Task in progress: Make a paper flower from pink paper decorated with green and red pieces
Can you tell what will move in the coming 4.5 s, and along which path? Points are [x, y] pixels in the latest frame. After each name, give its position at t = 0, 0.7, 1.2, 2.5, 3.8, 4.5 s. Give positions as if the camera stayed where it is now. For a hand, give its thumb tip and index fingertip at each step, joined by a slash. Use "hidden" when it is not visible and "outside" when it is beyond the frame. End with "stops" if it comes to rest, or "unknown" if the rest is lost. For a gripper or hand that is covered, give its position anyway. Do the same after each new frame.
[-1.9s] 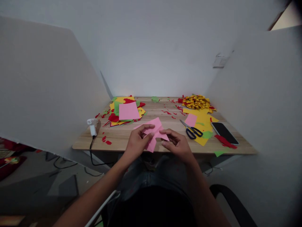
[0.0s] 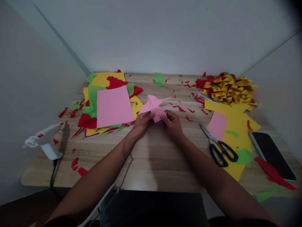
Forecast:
left hand: [156, 112]/[158, 115] [160, 117]/[157, 114] [160, 115]/[158, 115] [158, 117]/[157, 117] [157, 116]/[154, 112] [161, 120]/[157, 117]
right hand: [160, 115]/[162, 122] [162, 113]/[164, 117] [162, 113]/[164, 119] [158, 116]/[161, 123] [159, 116]/[159, 113] [161, 115]/[159, 116]

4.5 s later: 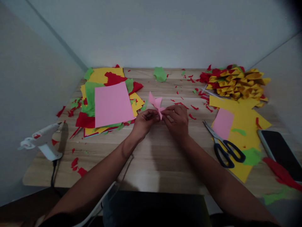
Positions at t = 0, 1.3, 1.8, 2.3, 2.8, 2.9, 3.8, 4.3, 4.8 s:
folded pink paper flower: [157, 105] [154, 106] [157, 103] [163, 111] [161, 106] [160, 106] [159, 110] [162, 109] [163, 107]
left hand: [162, 118]/[157, 115] [161, 117]/[154, 113] [155, 113]/[148, 110] [156, 113]/[151, 111] [160, 116]/[153, 111] [159, 116]/[153, 110] [159, 117]/[158, 113] [159, 116]/[158, 111] [161, 118]/[160, 114]
right hand: [162, 113]/[160, 114] [161, 114]/[160, 114] [177, 109]/[175, 106] [165, 112]/[172, 100] [170, 111]/[181, 100] [174, 113]/[178, 110] [160, 115]/[160, 114] [160, 114]/[161, 112] [161, 114]/[161, 115]

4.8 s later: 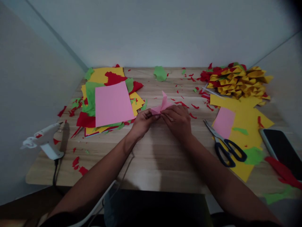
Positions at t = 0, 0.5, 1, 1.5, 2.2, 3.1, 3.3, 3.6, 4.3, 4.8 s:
folded pink paper flower: [162, 106] [161, 108] [164, 105] [164, 104] [164, 112] [164, 122] [164, 124] [161, 127] [160, 127] [157, 129]
left hand: [161, 117]/[159, 113] [162, 117]/[159, 113] [159, 114]/[157, 109] [160, 115]/[159, 111] [156, 111]/[152, 108] [158, 115]/[153, 110] [159, 117]/[157, 110] [159, 118]/[159, 112] [158, 113]/[158, 112] [158, 114]/[158, 114]
right hand: [161, 113]/[161, 114] [162, 113]/[160, 115] [161, 113]/[160, 111] [164, 112]/[162, 114] [190, 101]/[183, 100] [162, 115]/[163, 107] [162, 115]/[163, 114] [161, 117]/[161, 118] [163, 116]/[164, 115] [162, 119]/[159, 119]

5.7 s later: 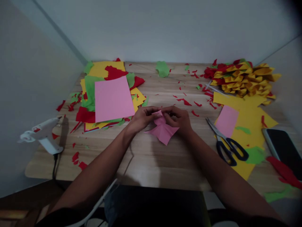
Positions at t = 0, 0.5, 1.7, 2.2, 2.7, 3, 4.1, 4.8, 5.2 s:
folded pink paper flower: [162, 127] [158, 127] [158, 128] [158, 127] [157, 127] [156, 126] [159, 125] [160, 126] [159, 128]
left hand: [162, 116]/[163, 111] [161, 113]/[161, 111] [162, 114]/[159, 108] [162, 113]/[159, 108] [161, 113]/[159, 108] [160, 112]/[158, 107] [161, 110]/[158, 114] stops
right hand: [164, 115]/[160, 113] [165, 116]/[162, 115] [170, 117]/[165, 117] [171, 117]/[168, 116] [163, 118]/[163, 117] [159, 118]/[165, 117] [160, 113]/[163, 106] [161, 112]/[162, 112] [167, 106]/[161, 110]

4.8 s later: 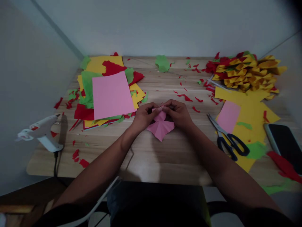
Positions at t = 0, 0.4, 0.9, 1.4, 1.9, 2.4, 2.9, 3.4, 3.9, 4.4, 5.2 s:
folded pink paper flower: [160, 123] [160, 125] [159, 122] [161, 116] [159, 118] [161, 119] [160, 121] [160, 122] [159, 125] [161, 127] [161, 127]
left hand: [163, 109]/[159, 113] [162, 108]/[159, 111] [159, 105]/[156, 109] [159, 108]/[156, 102] [158, 106]/[155, 102] [158, 110]/[157, 104] [158, 109]/[156, 106] [157, 110]/[152, 110] [156, 114]/[159, 114] [155, 115]/[162, 114] [156, 118]/[159, 115]
right hand: [161, 108]/[163, 109] [168, 102]/[162, 106] [160, 107]/[164, 114] [165, 105]/[166, 102] [162, 109]/[164, 98] [161, 112]/[160, 101] [157, 115]/[157, 104] [159, 112]/[158, 106] [165, 107]/[161, 102] [165, 107]/[161, 102] [163, 108]/[161, 105]

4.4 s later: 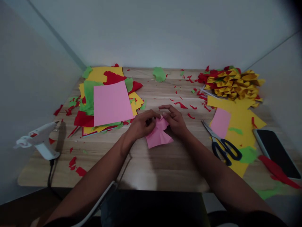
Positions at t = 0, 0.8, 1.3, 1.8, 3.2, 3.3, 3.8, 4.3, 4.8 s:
folded pink paper flower: [159, 132] [159, 133] [158, 131] [154, 129] [155, 126] [156, 127] [156, 125] [157, 122] [157, 117]
left hand: [153, 122]/[160, 120] [154, 124]/[157, 121] [158, 119]/[160, 117] [160, 117]/[154, 113] [158, 113]/[156, 118] [162, 117]/[159, 116] [156, 111]/[154, 117] [156, 117]/[152, 111] [154, 113]/[148, 106]
right hand: [162, 114]/[159, 109] [161, 115]/[159, 112] [161, 115]/[159, 111] [160, 115]/[159, 112] [159, 115]/[163, 120] [159, 114]/[164, 119] [161, 112]/[162, 116] [161, 112]/[161, 112] [162, 112]/[164, 102]

